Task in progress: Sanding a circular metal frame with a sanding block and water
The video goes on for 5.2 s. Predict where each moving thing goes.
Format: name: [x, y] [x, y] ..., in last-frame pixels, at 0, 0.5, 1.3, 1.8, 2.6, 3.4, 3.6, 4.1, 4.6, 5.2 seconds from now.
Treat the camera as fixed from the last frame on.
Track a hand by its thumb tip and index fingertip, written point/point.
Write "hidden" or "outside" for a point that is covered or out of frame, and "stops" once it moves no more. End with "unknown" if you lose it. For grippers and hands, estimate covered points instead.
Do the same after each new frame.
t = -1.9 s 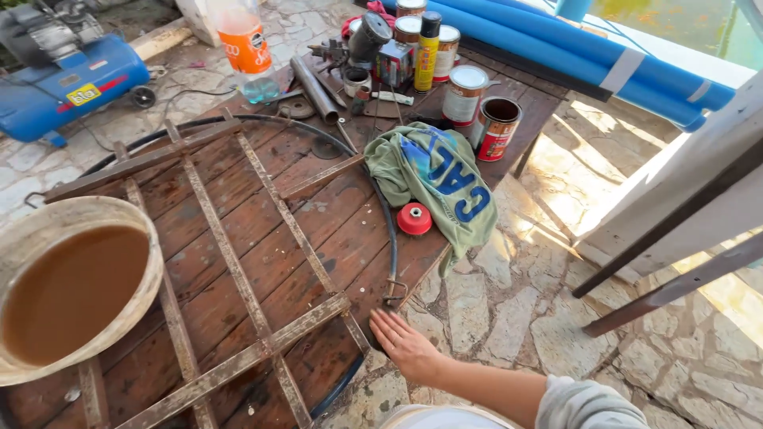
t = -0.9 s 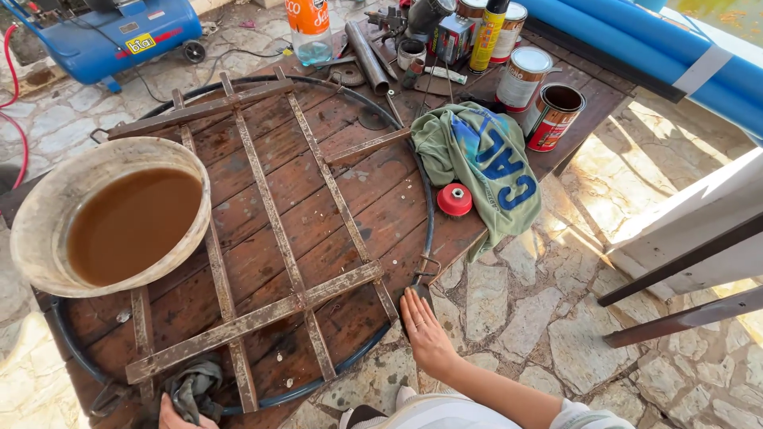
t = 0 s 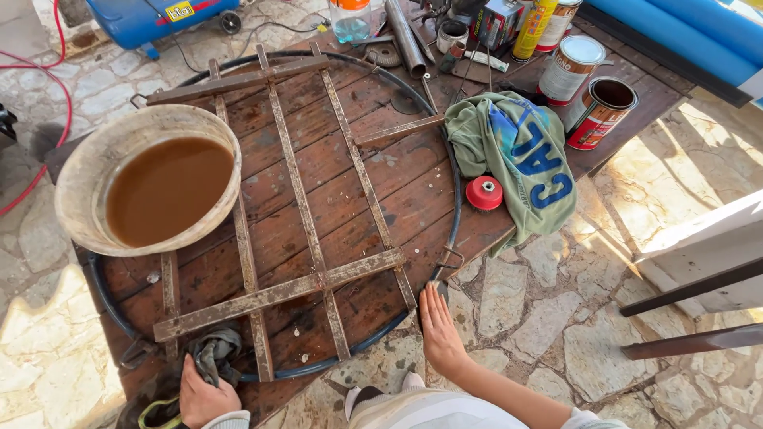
left hand: [205, 365]/[185, 356] [205, 369]/[184, 360] [203, 372]/[186, 360] [202, 369]/[181, 363] [214, 380]/[183, 358] [208, 379]/[179, 359] [206, 375]/[183, 358] stops
right hand: [433, 327]/[421, 294] [432, 331]/[422, 294] [434, 338]/[424, 300] [440, 339]/[425, 297] [448, 326]/[417, 294] [429, 310]/[414, 286] [440, 322]/[417, 297] [426, 345]/[413, 290] [414, 343]/[406, 283] [432, 309]/[412, 277]

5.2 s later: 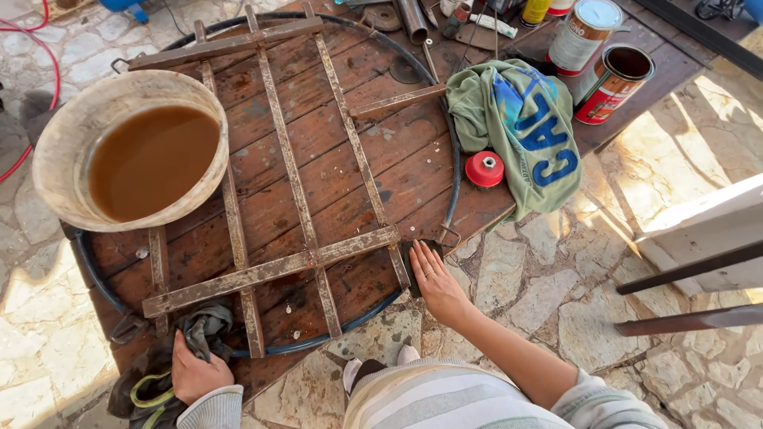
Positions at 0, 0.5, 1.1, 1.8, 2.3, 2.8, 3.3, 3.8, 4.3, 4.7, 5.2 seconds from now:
dark sandpaper piece: [424, 256] [425, 291] [438, 262] [420, 272] [421, 256] [427, 262] [423, 261] [423, 254] [428, 252] [422, 255] [424, 260]
right hand: [431, 284]/[411, 252] [447, 315]/[424, 276] [433, 284]/[441, 261] [412, 283]/[422, 269] [412, 272]/[429, 254] [405, 275]/[422, 258] [385, 283]/[417, 258] [398, 280]/[419, 249] [410, 278]/[425, 243] [402, 309]/[404, 261] [411, 331]/[408, 265]

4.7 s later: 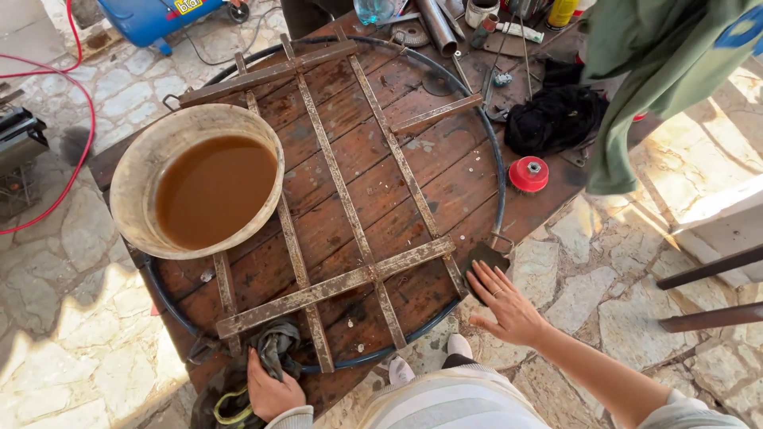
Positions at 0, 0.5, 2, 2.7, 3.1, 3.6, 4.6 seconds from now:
right hand: [469, 320]/[465, 272] [475, 341]/[469, 276] [473, 324]/[482, 263] [466, 333]/[472, 270] [469, 325]/[479, 266] [473, 319]/[483, 263] [479, 313]/[489, 265]

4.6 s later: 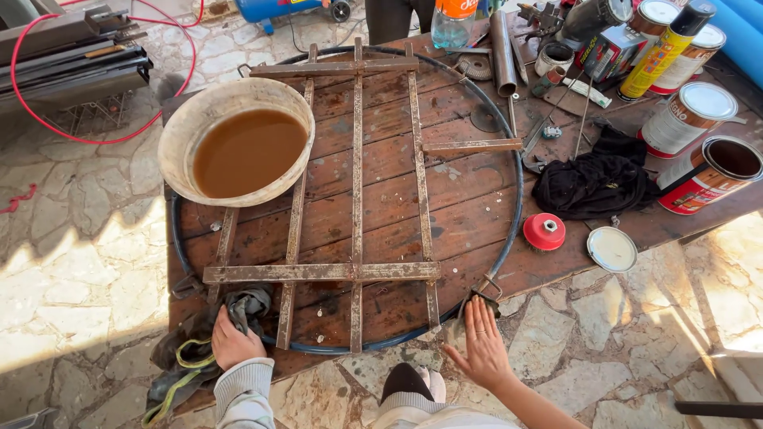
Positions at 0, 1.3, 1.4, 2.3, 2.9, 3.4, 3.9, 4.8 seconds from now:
dark sandpaper piece: [477, 310] [458, 311] [463, 307] [463, 303] [462, 303] [469, 310] [467, 309] [462, 309]
right hand: [443, 347]/[469, 304] [418, 372]/[438, 312] [429, 356]/[450, 300] [429, 351]/[450, 299] [428, 357]/[447, 303] [434, 356]/[459, 305] stops

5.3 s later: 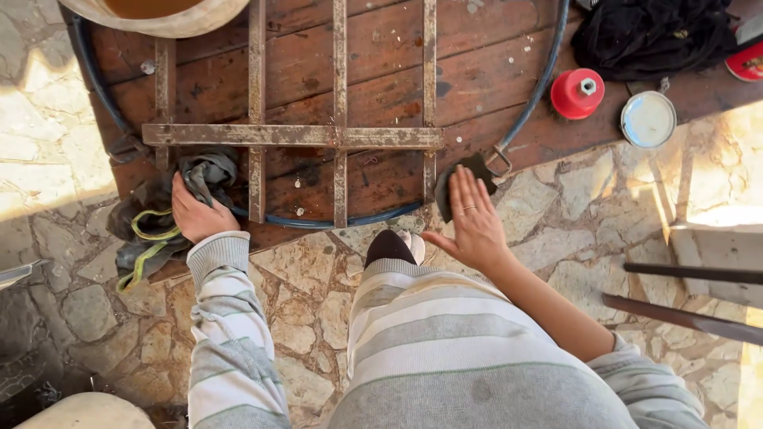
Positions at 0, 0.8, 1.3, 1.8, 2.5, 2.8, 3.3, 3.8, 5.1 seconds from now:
dark sandpaper piece: [464, 182] [464, 179] [467, 185] [456, 197] [457, 193] [452, 197] [460, 192] [461, 182] [463, 182]
right hand: [417, 238]/[451, 177] [424, 230]/[458, 172] [423, 235]/[457, 179] [414, 255]/[439, 195] [414, 252]/[441, 197] [418, 248]/[440, 198] [416, 247]/[442, 193] [416, 238]/[448, 176] [416, 239]/[452, 178]

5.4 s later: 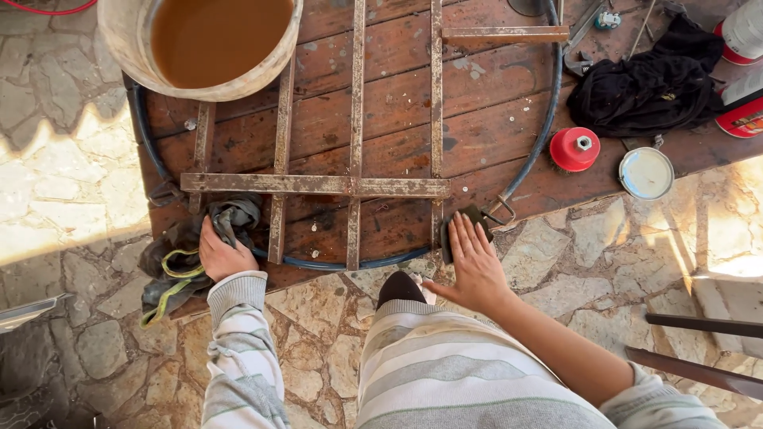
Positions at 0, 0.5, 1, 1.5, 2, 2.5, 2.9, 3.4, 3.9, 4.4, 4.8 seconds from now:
left hand: [225, 225]/[203, 217] [222, 226]/[201, 217] [222, 226]/[201, 217] [224, 228]/[202, 218] [231, 236]/[203, 213] [238, 235]/[203, 209] [237, 235]/[203, 210] [237, 235]/[204, 211] [233, 235]/[203, 213] [229, 232]/[204, 212] [225, 232]/[202, 216]
right hand: [418, 286]/[452, 223] [424, 276]/[459, 213] [427, 293]/[455, 228] [421, 292]/[449, 235] [427, 271]/[455, 215] [425, 284]/[449, 226] [432, 275]/[460, 218] [426, 287]/[449, 228] [417, 270]/[447, 211] [430, 274]/[457, 215] [421, 273]/[452, 212]

